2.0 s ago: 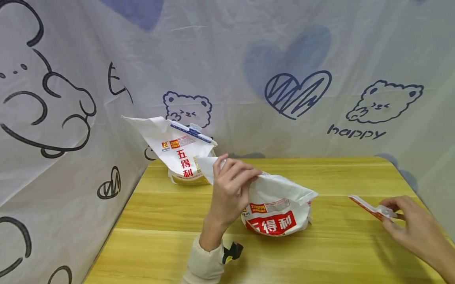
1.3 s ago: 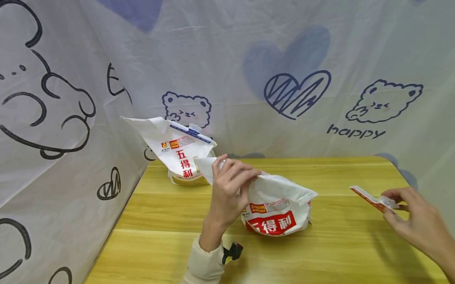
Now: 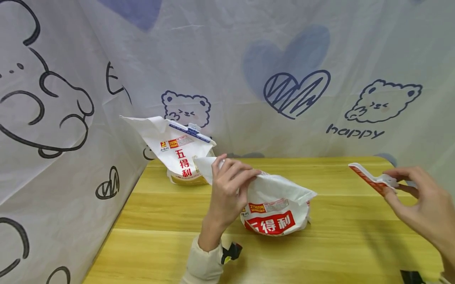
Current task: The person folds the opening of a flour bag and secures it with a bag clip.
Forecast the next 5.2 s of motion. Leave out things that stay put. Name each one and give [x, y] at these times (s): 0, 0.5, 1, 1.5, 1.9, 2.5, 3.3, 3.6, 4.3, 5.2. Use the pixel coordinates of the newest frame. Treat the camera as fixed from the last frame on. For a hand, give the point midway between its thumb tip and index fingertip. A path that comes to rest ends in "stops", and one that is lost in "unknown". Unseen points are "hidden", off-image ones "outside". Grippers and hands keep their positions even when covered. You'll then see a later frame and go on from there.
red and white bag clip: [373, 180] [374, 176] [369, 175] [357, 172] [349, 173] [336, 171] [321, 173] [316, 174] [309, 179] [300, 183]
right hand: [377, 181] [379, 175] [375, 174] [362, 172] [354, 174] [343, 173] [328, 174] [323, 174] [319, 177] [307, 178]

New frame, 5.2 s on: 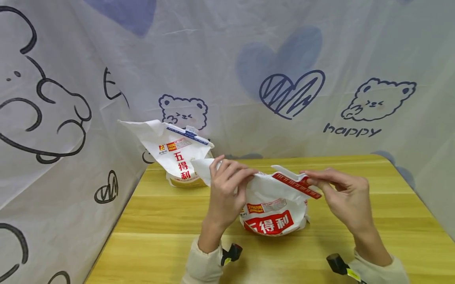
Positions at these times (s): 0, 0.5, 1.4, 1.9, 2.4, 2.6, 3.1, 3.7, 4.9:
white flour bag with red label: [270, 204] [270, 203] [269, 204] [271, 203] [270, 203] [269, 203] [268, 202] [262, 200] [262, 199]
red and white bag clip: [296, 182] [289, 183] [282, 187] [281, 185] [277, 182] [277, 181] [280, 181] stops
left hand: [252, 172] [253, 171] [255, 169] [256, 169] [254, 171] [254, 172] [250, 178] [255, 212] [264, 221]
right hand: [304, 177] [296, 178] [287, 181] [286, 181] [286, 182] [286, 182] [291, 182] [295, 208] [282, 221]

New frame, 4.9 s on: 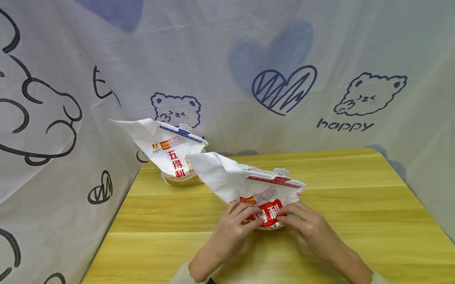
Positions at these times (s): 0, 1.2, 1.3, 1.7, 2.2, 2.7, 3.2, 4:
white flour bag with red label: [256, 196] [255, 177] [255, 174] [255, 167] [253, 159] [253, 154] [252, 150] hidden
red and white bag clip: [275, 179] [272, 162] [272, 160] [270, 152] [268, 144] [266, 139] [264, 134] hidden
left hand: [258, 217] [253, 197] [252, 195] [252, 185] [250, 177] [250, 171] [248, 167] unknown
right hand: [276, 217] [275, 198] [274, 195] [272, 187] [270, 179] [268, 172] [267, 166] unknown

